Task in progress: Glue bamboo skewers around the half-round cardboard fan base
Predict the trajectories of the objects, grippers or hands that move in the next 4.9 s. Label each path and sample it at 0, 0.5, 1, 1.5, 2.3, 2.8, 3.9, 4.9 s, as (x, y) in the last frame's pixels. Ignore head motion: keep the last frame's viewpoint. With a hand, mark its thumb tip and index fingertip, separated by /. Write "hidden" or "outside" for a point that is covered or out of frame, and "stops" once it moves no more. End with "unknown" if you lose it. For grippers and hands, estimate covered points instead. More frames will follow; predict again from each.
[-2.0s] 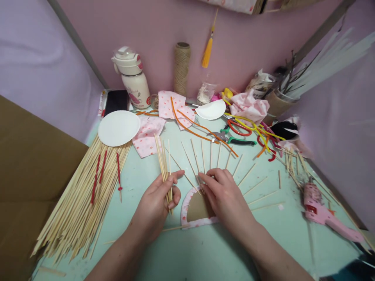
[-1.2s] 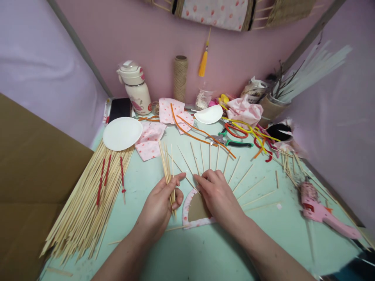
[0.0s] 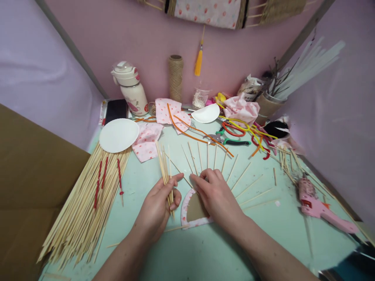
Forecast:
small bunch of bamboo skewers: (166, 179) (166, 179) (166, 178) (159, 174) (163, 180) (175, 185) (132, 169) (131, 166)
bamboo skewer: hidden hidden hidden hidden hidden (177, 174) (172, 179) (175, 181)
left hand: (179, 175)/(183, 176) (179, 175)/(182, 177) (178, 176)/(180, 178) (172, 175)/(170, 182) (177, 177)/(174, 184) (185, 184)/(189, 187) (142, 167)/(147, 168) (141, 163)/(143, 161)
right hand: (197, 183)/(191, 181) (198, 183)/(193, 182) (196, 184)/(192, 181) (207, 178)/(204, 180) (195, 190)/(192, 190) (191, 196)/(190, 204) (194, 192)/(192, 197) (202, 191)/(204, 200)

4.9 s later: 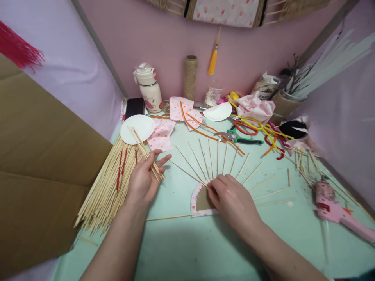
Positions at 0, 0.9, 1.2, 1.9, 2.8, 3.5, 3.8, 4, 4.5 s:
small bunch of bamboo skewers: (148, 155) (154, 157) (154, 157) (154, 158) (155, 158) (163, 159) stops
left hand: (156, 153)/(158, 152) (160, 156)/(165, 155) (160, 156)/(165, 155) (161, 156)/(166, 156) (162, 157)/(167, 158) (170, 160)/(173, 166) (173, 158)/(174, 166) stops

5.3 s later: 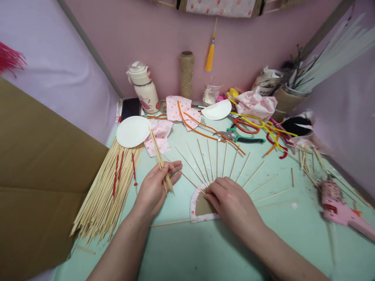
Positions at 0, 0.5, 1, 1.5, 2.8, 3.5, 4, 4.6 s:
small bunch of bamboo skewers: (162, 162) (154, 160) (155, 161) (156, 161) (143, 160) (151, 161) (153, 164) (154, 163)
left hand: (169, 161)/(172, 170) (163, 161)/(166, 168) (163, 161)/(166, 169) (164, 161)/(167, 169) (153, 159)/(158, 161) (159, 161)/(163, 166) stops
right hand: (208, 192)/(211, 198) (211, 183)/(209, 186) (207, 185)/(201, 184) (207, 185)/(199, 186) (203, 189)/(198, 192) (201, 178)/(203, 186) (206, 169)/(211, 177) (197, 172)/(199, 177)

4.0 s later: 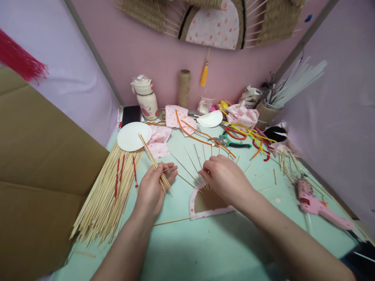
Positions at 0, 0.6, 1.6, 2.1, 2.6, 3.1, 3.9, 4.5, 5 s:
small bunch of bamboo skewers: (156, 165) (157, 164) (157, 164) (156, 164) (154, 163) (150, 161) (149, 162) (170, 166) (167, 168)
left hand: (162, 164)/(167, 167) (163, 164)/(168, 168) (163, 163)/(166, 168) (163, 163)/(167, 167) (161, 163)/(165, 165) (157, 161)/(161, 165) (157, 162)/(161, 164) (179, 166)/(185, 167) (174, 163)/(178, 167)
right hand: (204, 169)/(208, 176) (194, 174)/(197, 179) (195, 173)/(196, 179) (195, 173)/(196, 179) (193, 173)/(197, 178) (191, 180)/(192, 184) (190, 180)/(192, 184) (182, 179)/(181, 181) (190, 172)/(188, 177)

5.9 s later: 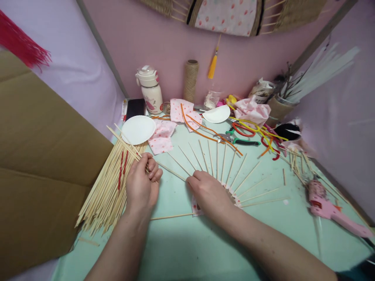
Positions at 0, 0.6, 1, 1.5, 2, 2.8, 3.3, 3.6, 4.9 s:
small bunch of bamboo skewers: (130, 150) (130, 149) (139, 152) (178, 162) (111, 153) (104, 155) (107, 155) (108, 155) (162, 165)
bamboo skewer: hidden hidden hidden (184, 157) (178, 170) (168, 182) (169, 182) (169, 182) hidden
left hand: (149, 153)/(151, 159) (151, 151)/(150, 159) (154, 151)/(159, 154) (188, 163)/(193, 159) (128, 150)/(138, 149) (119, 151)/(131, 149) (122, 150)/(132, 149) (123, 149)/(133, 149) (165, 156)/(174, 150)
right hand: (196, 186)/(192, 189) (192, 184)/(190, 187) (189, 178)/(188, 179) (192, 177)/(189, 181) (200, 187)/(195, 192) (201, 194)/(200, 201) (202, 195)/(199, 202) (202, 195)/(198, 202) (198, 178)/(195, 182)

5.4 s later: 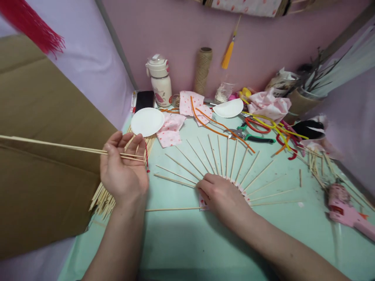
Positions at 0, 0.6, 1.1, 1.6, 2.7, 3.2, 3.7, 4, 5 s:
small bunch of bamboo skewers: (76, 148) (86, 145) (87, 145) (139, 140) (77, 150) (104, 144) hidden hidden hidden
bamboo skewer: hidden hidden hidden hidden (170, 196) (172, 204) stops
bamboo skewer: hidden hidden hidden hidden hidden hidden (175, 159) (199, 164) (170, 190)
left hand: (107, 142)/(119, 135) (115, 140)/(127, 135) (115, 141)/(128, 135) (154, 141)/(166, 137) (102, 140)/(121, 133) (126, 138)/(142, 133) (198, 172)/(216, 159) (140, 152)/(143, 143) (126, 160)/(121, 158)
right hand: (206, 189)/(205, 197) (204, 191)/(202, 197) (202, 191)/(201, 196) (202, 178)/(199, 176) (205, 195)/(203, 204) (201, 189)/(198, 192) (203, 183)/(200, 187) (220, 176)/(214, 180) (195, 198)/(194, 202)

